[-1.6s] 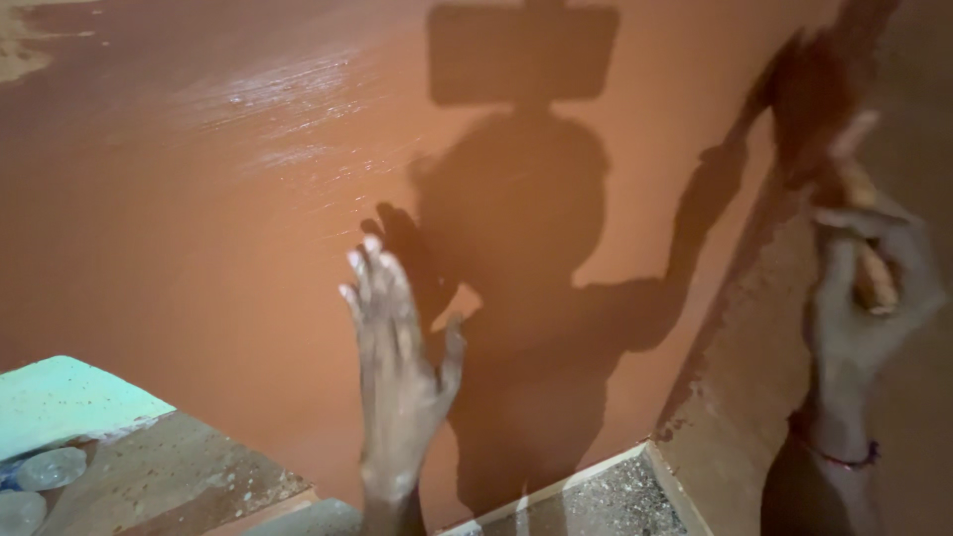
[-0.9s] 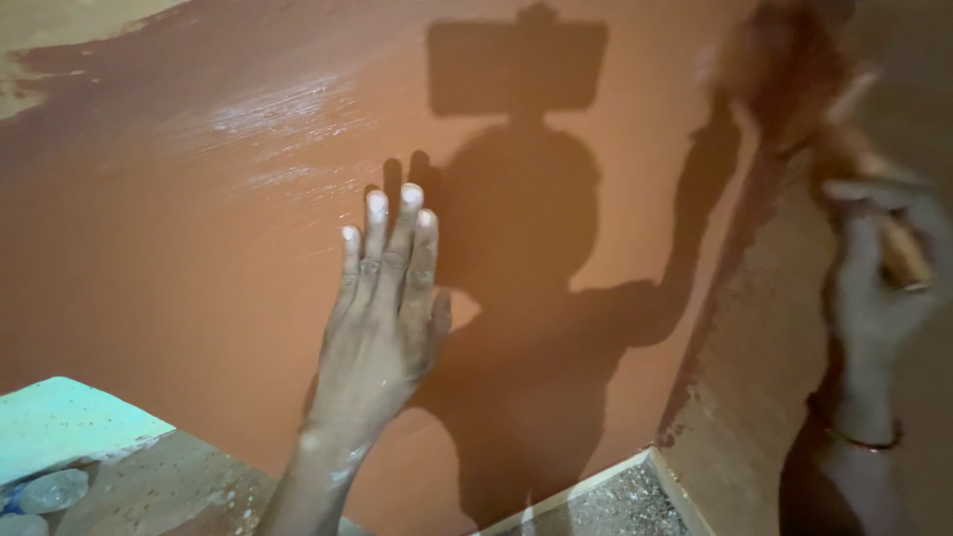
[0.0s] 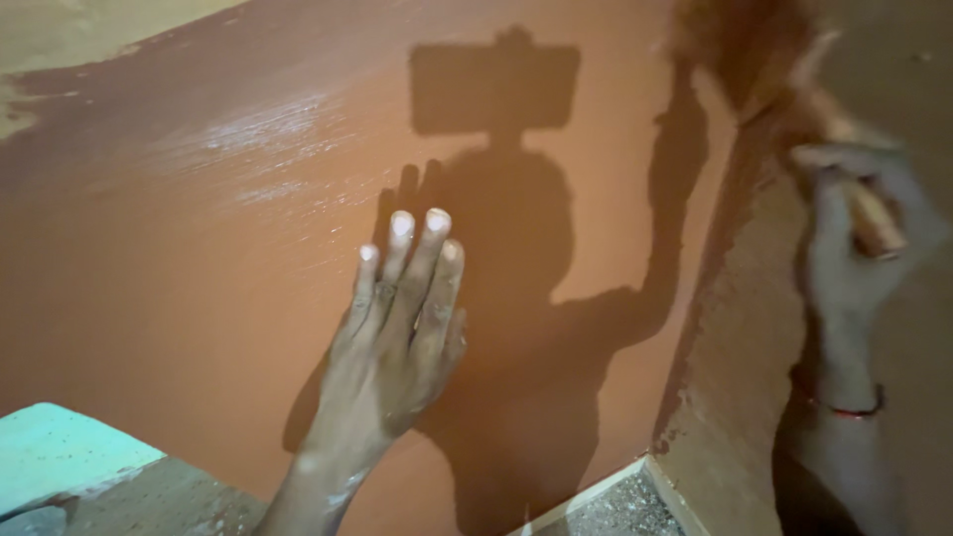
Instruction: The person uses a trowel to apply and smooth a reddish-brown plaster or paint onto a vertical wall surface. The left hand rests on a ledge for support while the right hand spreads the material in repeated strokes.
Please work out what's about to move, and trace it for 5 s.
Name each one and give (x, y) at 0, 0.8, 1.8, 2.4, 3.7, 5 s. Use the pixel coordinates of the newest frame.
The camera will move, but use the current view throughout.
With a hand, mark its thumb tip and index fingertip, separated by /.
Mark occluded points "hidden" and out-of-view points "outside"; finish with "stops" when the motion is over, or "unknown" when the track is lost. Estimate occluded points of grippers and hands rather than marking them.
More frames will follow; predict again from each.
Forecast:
wide paintbrush with wooden handle: (801, 101) (776, 300) (672, 334) (770, 344) (532, 395) (741, 248)
left hand: (456, 312)/(449, 241) (487, 315)/(485, 243) (465, 346)/(449, 281) (449, 366)/(438, 291) (448, 361)/(425, 292) (346, 385)/(307, 308)
right hand: (822, 178)/(798, 171) (789, 344)/(790, 337) (684, 377)/(681, 368) (771, 391)/(767, 384) (602, 429)/(593, 428) (755, 314)/(744, 307)

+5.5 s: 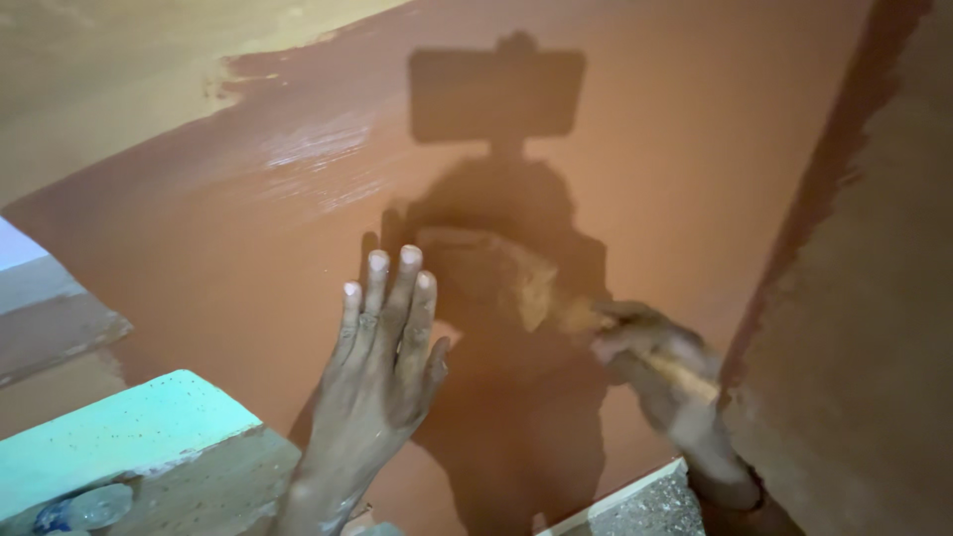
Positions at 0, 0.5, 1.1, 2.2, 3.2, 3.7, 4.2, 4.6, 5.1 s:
wide paintbrush with wooden handle: (554, 305) (731, 186) (493, 253) (339, 292) (392, 382) (364, 460) (470, 416) (412, 471) (395, 475)
left hand: (439, 345)/(419, 274) (377, 370)/(337, 300) (321, 411)/(266, 357) (191, 485)/(97, 442) (157, 449)/(107, 404) (169, 443)/(120, 404) (173, 466)/(114, 425) (178, 470)/(128, 432) (197, 475)/(154, 431)
right hand: (622, 347)/(611, 337) (737, 235)/(726, 220) (536, 282)/(526, 283) (383, 337)/(369, 335) (427, 439)/(416, 428) (381, 522)/(377, 487) (465, 484)/(466, 468) (414, 508)/(418, 485) (418, 525)/(412, 511)

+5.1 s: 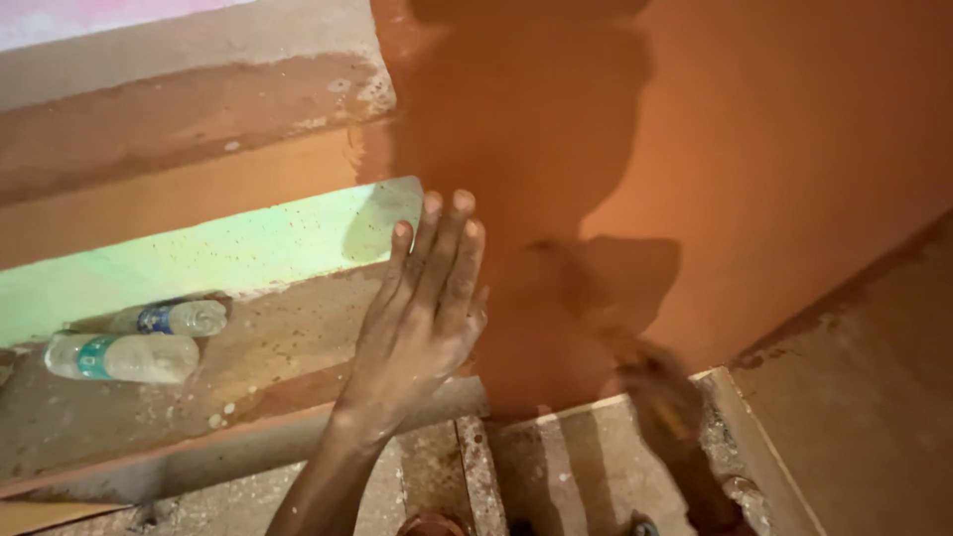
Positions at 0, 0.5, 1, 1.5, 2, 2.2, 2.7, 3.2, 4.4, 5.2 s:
wide paintbrush with wooden handle: (603, 328) (686, 329) (633, 344) (823, 293) (781, 283) outside (688, 306) outside (675, 264) (913, 174)
left hand: (474, 286)/(464, 226) (542, 297)/(535, 225) (571, 292)/(570, 224) (623, 282)/(633, 203) (666, 270)/(690, 190) (650, 272)/(675, 191) (659, 259)/(678, 184) (620, 277)/(624, 199) (582, 283)/(573, 216) (653, 259)/(660, 186)
right hand: (628, 377)/(627, 363) (698, 384)/(694, 365) (653, 392)/(657, 380) (808, 357)/(818, 345) (789, 350)/(796, 336) (910, 338)/(922, 325) (748, 358)/(743, 345) outside/(951, 278) (765, 348)/(743, 318) outside/(922, 235)

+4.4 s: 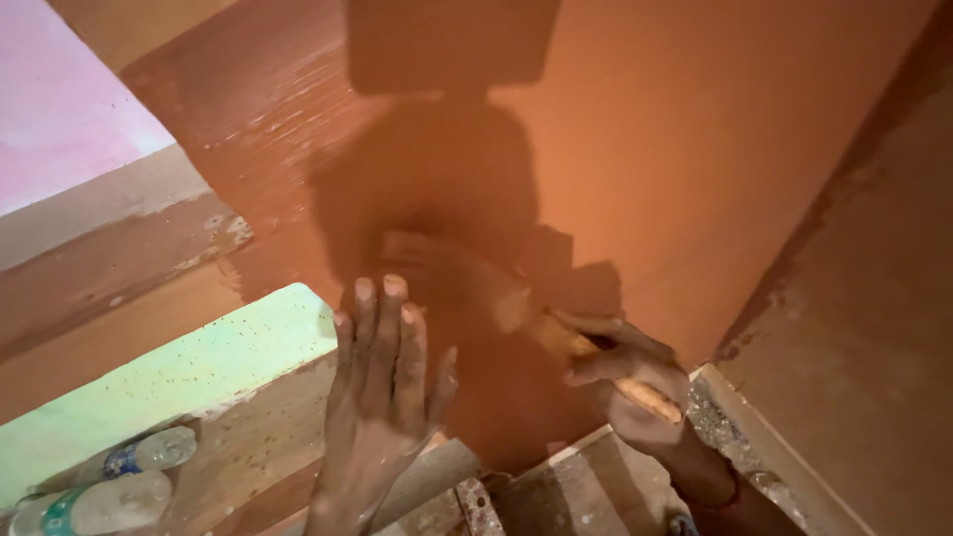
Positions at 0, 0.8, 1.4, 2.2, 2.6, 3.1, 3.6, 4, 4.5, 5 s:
wide paintbrush with wooden handle: (529, 316) (685, 200) (912, 62) (863, 38) outside (877, 8) (917, 39) (689, 212) (906, 128) (769, 221)
left hand: (450, 353)/(401, 307) (508, 316)/(476, 261) (505, 291)/(468, 218) (597, 212)/(582, 133) (629, 203)/(618, 119) (690, 197)/(693, 114) (656, 205)/(647, 125) (618, 262)/(609, 182) (584, 301)/(564, 226) (659, 264)/(656, 188)
right hand: (620, 374)/(596, 351) (751, 267)/(712, 247) (917, 129)/(901, 122) (919, 92)/(910, 93) outside outside (925, 127)/(935, 96) (796, 273)/(762, 254) (904, 183)/(890, 183) (824, 272)/(807, 258)

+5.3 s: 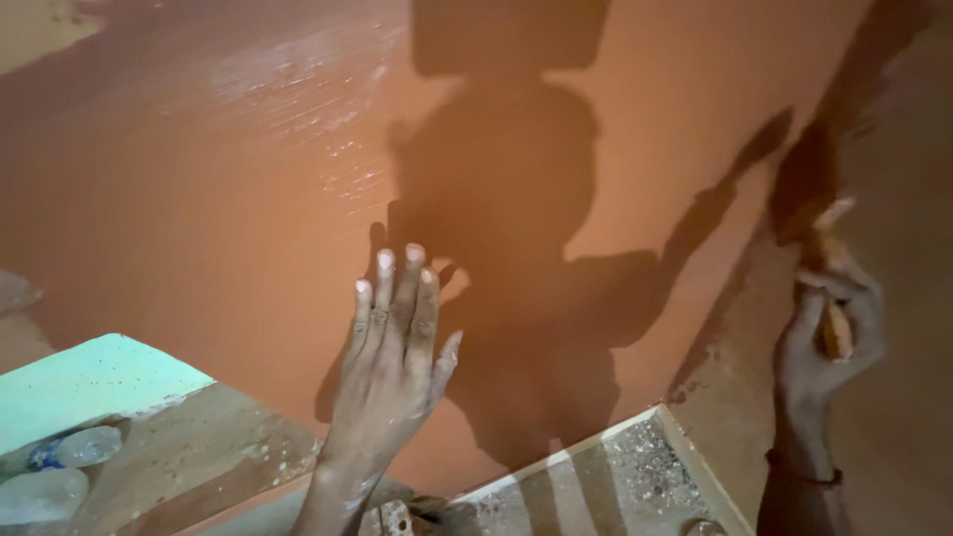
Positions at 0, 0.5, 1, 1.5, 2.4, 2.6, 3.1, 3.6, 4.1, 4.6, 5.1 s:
wide paintbrush with wooden handle: (819, 238) (576, 324) (878, 186) (622, 252) (850, 181) (797, 263) (778, 255) (838, 241) (838, 234) (728, 271) (734, 198)
left hand: (458, 339)/(423, 270) (505, 315)/(477, 243) (510, 305)/(479, 231) (540, 297)/(516, 224) (639, 255)/(635, 179) (648, 253)/(644, 178) (645, 259)/(635, 192) (636, 266)/(625, 197) (634, 262)/(623, 193) (620, 264)/(613, 189) (596, 273)/(585, 195)
right hand: (806, 286)/(795, 281) (640, 366)/(630, 347) (859, 241)/(850, 238) (700, 310)/(683, 289) (841, 223)/(841, 206) (808, 297)/(811, 282) (777, 301)/(778, 284) (830, 293)/(825, 281) (836, 283)/(830, 279) (766, 307)/(760, 274) (762, 253)/(774, 216)

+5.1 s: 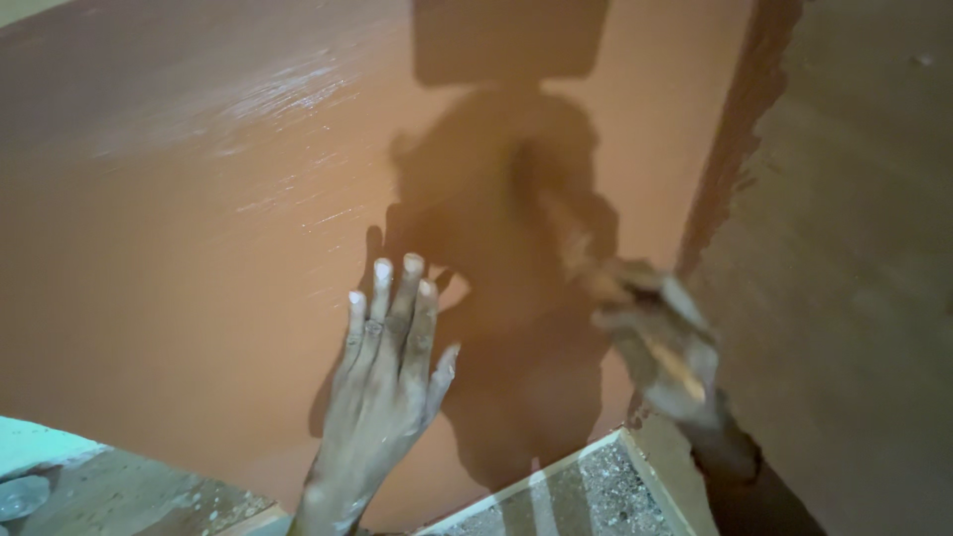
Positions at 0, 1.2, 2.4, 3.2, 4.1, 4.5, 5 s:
wide paintbrush with wooden handle: (593, 271) (719, 240) (538, 368) (493, 316) (382, 291) (754, 145) (379, 350)
left hand: (453, 351)/(419, 280) (419, 367)/(379, 302) (437, 361)/(395, 298) (367, 362)/(317, 295) (290, 393)/(254, 329) (270, 402)/(222, 337) (246, 420)/(193, 365)
right hand: (621, 328)/(629, 292) (714, 302)/(711, 289) (574, 396)/(576, 372) (543, 348)/(530, 320) (442, 334)/(437, 329) (750, 207)/(742, 197) (421, 419)/(405, 401)

